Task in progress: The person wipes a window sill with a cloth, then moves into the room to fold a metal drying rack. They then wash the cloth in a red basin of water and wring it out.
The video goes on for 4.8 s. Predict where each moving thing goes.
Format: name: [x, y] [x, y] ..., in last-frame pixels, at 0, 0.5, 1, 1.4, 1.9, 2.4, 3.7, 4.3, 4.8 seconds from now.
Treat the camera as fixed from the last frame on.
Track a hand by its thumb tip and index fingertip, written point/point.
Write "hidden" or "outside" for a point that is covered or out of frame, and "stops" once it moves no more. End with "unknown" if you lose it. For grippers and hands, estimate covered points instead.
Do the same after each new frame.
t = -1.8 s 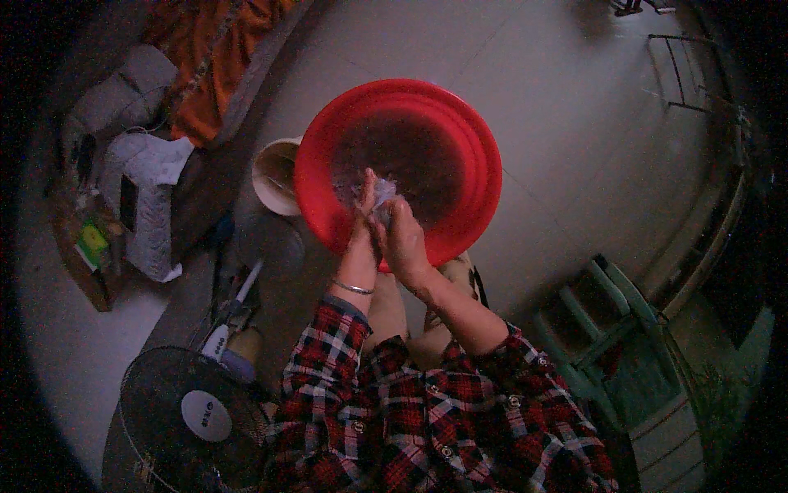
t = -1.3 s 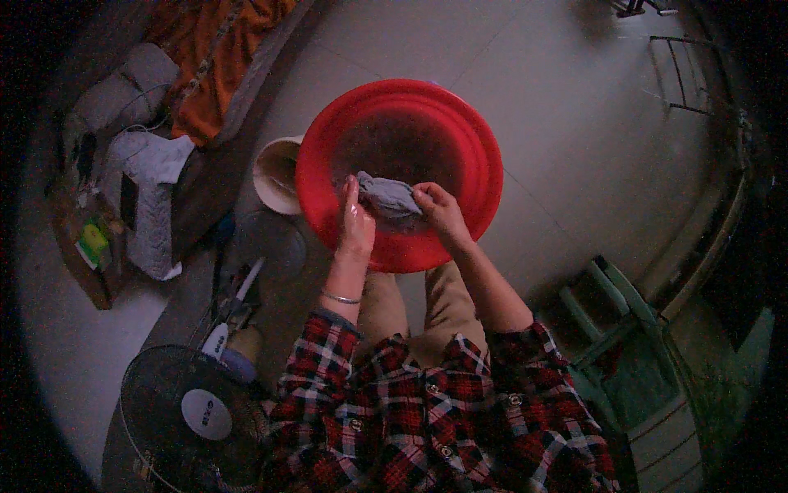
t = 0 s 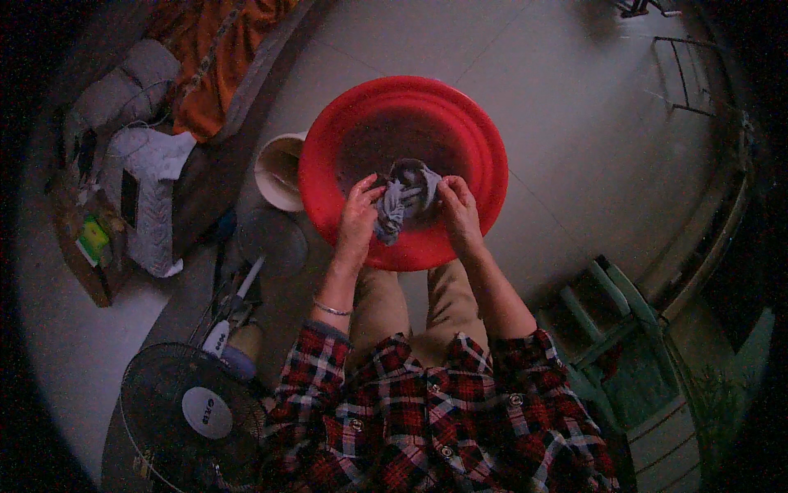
small gray cloth: [405, 197] [408, 200] [393, 195] [396, 190] [379, 198] hidden hidden [374, 192] [389, 216]
left hand: [379, 210]/[372, 174] [370, 207]/[373, 191] [351, 196]/[344, 184] [371, 184]/[379, 180] [361, 174]/[384, 176] [355, 188]/[351, 185] [355, 188]/[357, 186] [369, 185]/[378, 185] [369, 197]/[390, 193]
right hand: [439, 185]/[437, 185] [437, 190]/[435, 189] [457, 182]/[468, 168] [408, 195]/[413, 173] [375, 216]/[383, 196] [431, 173]/[450, 151] [424, 163]/[432, 153] [404, 234]/[385, 208] [415, 187]/[393, 196]

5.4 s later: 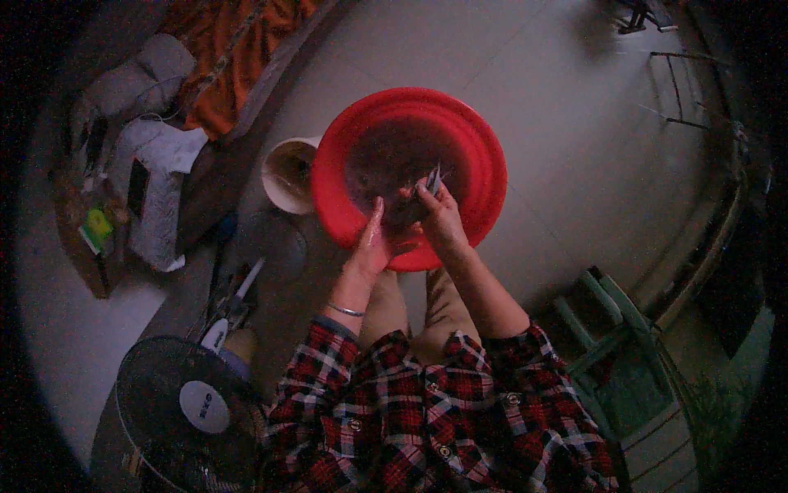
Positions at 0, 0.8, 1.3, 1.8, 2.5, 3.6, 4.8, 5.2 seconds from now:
small gray cloth: [427, 192] [399, 204] [410, 211] [405, 211] [408, 228] [390, 192] hidden hidden
left hand: [379, 199]/[406, 202] [406, 215]/[407, 198] [415, 229]/[418, 206] [412, 212]/[411, 201] [417, 247]/[417, 243] [395, 202]/[385, 192] [388, 174]/[407, 162] [380, 157]/[403, 143]
right hand: [420, 187]/[417, 183] [411, 209]/[410, 202] [404, 212]/[402, 193] [403, 196]/[411, 190] [395, 220]/[402, 211] [390, 171]/[397, 165] [381, 118]/[379, 131] [376, 130]/[376, 136]

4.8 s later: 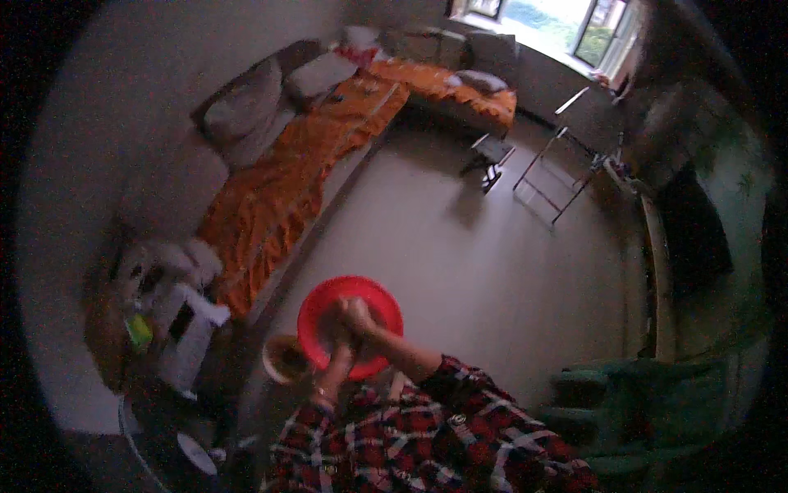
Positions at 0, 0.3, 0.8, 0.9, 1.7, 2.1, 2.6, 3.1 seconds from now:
small gray cloth: hidden hidden [333, 319] [335, 316] [338, 330] [341, 409] outside outside
left hand: [344, 334]/[356, 329] [337, 325]/[352, 318] [331, 321]/[330, 312] [333, 319]/[331, 312] [325, 355]/[322, 345] [369, 413]/[337, 415] outside outside
right hand: [335, 305]/[336, 316] [331, 306]/[333, 314] [327, 310]/[327, 306] [334, 306]/[332, 301] [357, 310]/[346, 311] [360, 396]/[346, 392] outside/[297, 490] outside

